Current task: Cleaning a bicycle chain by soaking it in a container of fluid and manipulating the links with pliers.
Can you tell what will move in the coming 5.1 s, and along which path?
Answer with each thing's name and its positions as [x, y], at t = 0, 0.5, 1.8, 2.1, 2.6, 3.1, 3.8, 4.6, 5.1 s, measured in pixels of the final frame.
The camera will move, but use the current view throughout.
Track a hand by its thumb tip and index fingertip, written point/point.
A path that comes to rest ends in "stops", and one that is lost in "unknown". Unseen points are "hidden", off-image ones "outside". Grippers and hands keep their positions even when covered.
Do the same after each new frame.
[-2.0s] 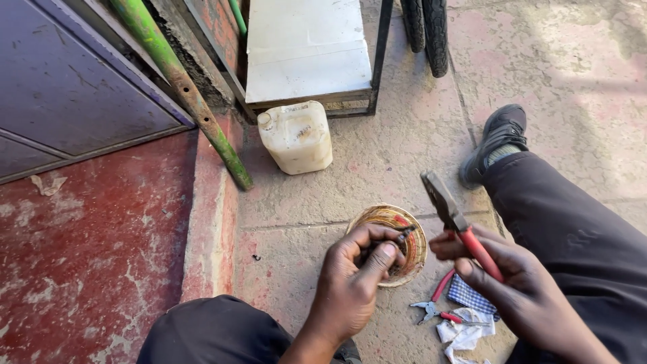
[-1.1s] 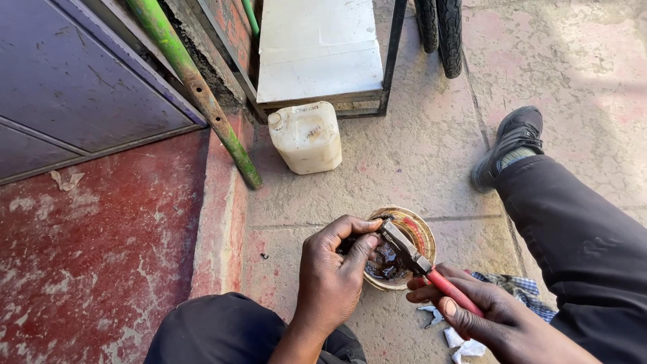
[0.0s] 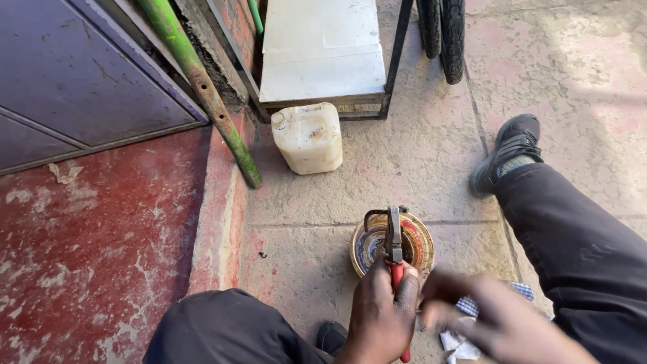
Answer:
silver-jawed pliers with red handles: [434, 308] [434, 308] [434, 308] [434, 308] [434, 308] [446, 302] [461, 293] [415, 267] [412, 270]
bicycle chain: [376, 214] [391, 219] [387, 220] [385, 219] [388, 223] [391, 217] [377, 216] [375, 219] [378, 223]
left hand: [411, 274]/[406, 275] [412, 274]/[416, 281] [396, 270]/[412, 282] [400, 270]/[408, 286] [410, 283]/[409, 287] [417, 278]/[409, 285] [407, 273]/[401, 275] [403, 282]/[399, 271] [405, 284]/[398, 278]
right hand: [430, 324]/[425, 318] [411, 220]/[417, 215] [410, 225]/[407, 215] [412, 222]/[408, 214] [457, 224]/[462, 217] [432, 295]/[432, 286] [466, 296]/[482, 302] [418, 305]/[406, 265] [409, 297]/[408, 274]

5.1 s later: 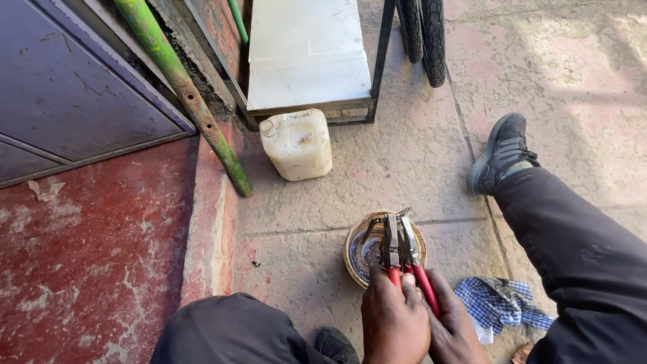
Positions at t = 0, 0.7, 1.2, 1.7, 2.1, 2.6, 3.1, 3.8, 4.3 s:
silver-jawed pliers with red handles: [417, 267] [422, 264] [422, 265] [425, 268] [425, 263] [432, 265] [433, 267] [435, 269] [430, 274]
left hand: [407, 282]/[401, 276] [409, 277]/[406, 279] [410, 276]/[409, 284] [410, 277]/[410, 287] [410, 278]/[407, 285] [416, 279]/[409, 286] [415, 287]/[407, 290] [404, 295]/[402, 281] [392, 296]/[376, 274]
right hand: [412, 294]/[409, 271] [421, 289]/[409, 271] [423, 290]/[410, 278] [431, 297]/[417, 276] [434, 291]/[414, 279] [428, 294]/[423, 272] [430, 293]/[421, 284] [432, 296]/[437, 313] [427, 299]/[437, 301]

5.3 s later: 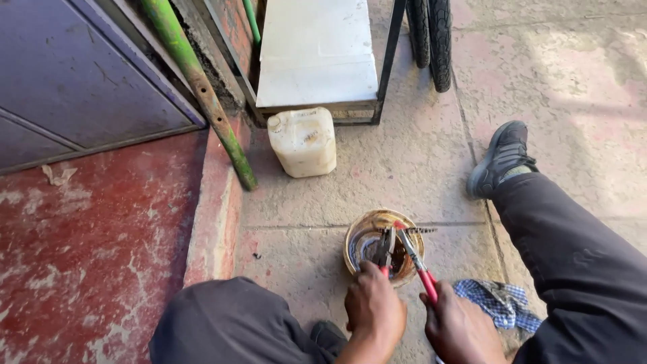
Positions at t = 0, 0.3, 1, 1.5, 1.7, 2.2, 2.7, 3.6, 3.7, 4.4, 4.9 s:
dark-jawed pliers with red handles: [384, 266] [394, 262] [392, 267] [393, 269] [393, 267] [394, 269] [387, 268] [397, 267] [395, 269] [396, 281] [403, 304]
silver-jawed pliers with red handles: [423, 272] [427, 265] [430, 273] [431, 275] [426, 275] [426, 275] [429, 274] [431, 290] stops
bicycle chain: [389, 233] [382, 250] [386, 239] [386, 240] [387, 246] [387, 252] [379, 236] [388, 247] [384, 254] [389, 248] [406, 247]
left hand: [388, 295]/[372, 274] [420, 298]/[413, 281] [395, 299]/[385, 285] [396, 301]/[384, 286] [399, 301]/[389, 287] [414, 308]/[406, 294] [390, 299]/[375, 279] [422, 295]/[407, 288] [411, 299]/[405, 291] [410, 319]/[384, 322] [392, 245]/[393, 242]
right hand: [426, 300]/[441, 303] [437, 292]/[430, 301] [435, 303]/[449, 301] [437, 307]/[454, 306] [428, 307]/[425, 304] [430, 302]/[430, 310] [435, 304]/[456, 303] [438, 250]/[436, 244] [421, 255]/[415, 264] [390, 270]/[391, 290] [388, 290]/[411, 297]

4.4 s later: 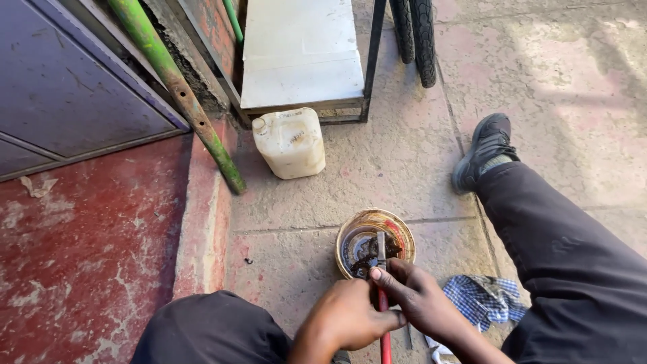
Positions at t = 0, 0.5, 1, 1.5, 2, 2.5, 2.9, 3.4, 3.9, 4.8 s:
dark-jawed pliers with red handles: [382, 283] [390, 306] [399, 316] [376, 323] stops
bicycle chain: [374, 250] [391, 248] [390, 255] [386, 240] [388, 235] [394, 238] [394, 239] [393, 235] [392, 236] [397, 242]
left hand: [398, 321]/[373, 326] [377, 247]/[378, 243] [376, 244]/[376, 244] [374, 240]/[381, 230] [380, 245]/[378, 233] [383, 244]/[383, 237] [387, 243]/[388, 236] [382, 243]/[381, 236] [380, 242]/[379, 236] [386, 244]/[385, 240]
right hand: [376, 272]/[378, 293] [375, 292]/[399, 298] [389, 324]/[404, 314] [401, 245]/[395, 230] [400, 234]/[400, 246] [406, 238]/[403, 246] [402, 243]/[406, 253] [404, 241]/[406, 245] [407, 245]/[397, 235] [399, 251]/[404, 254]

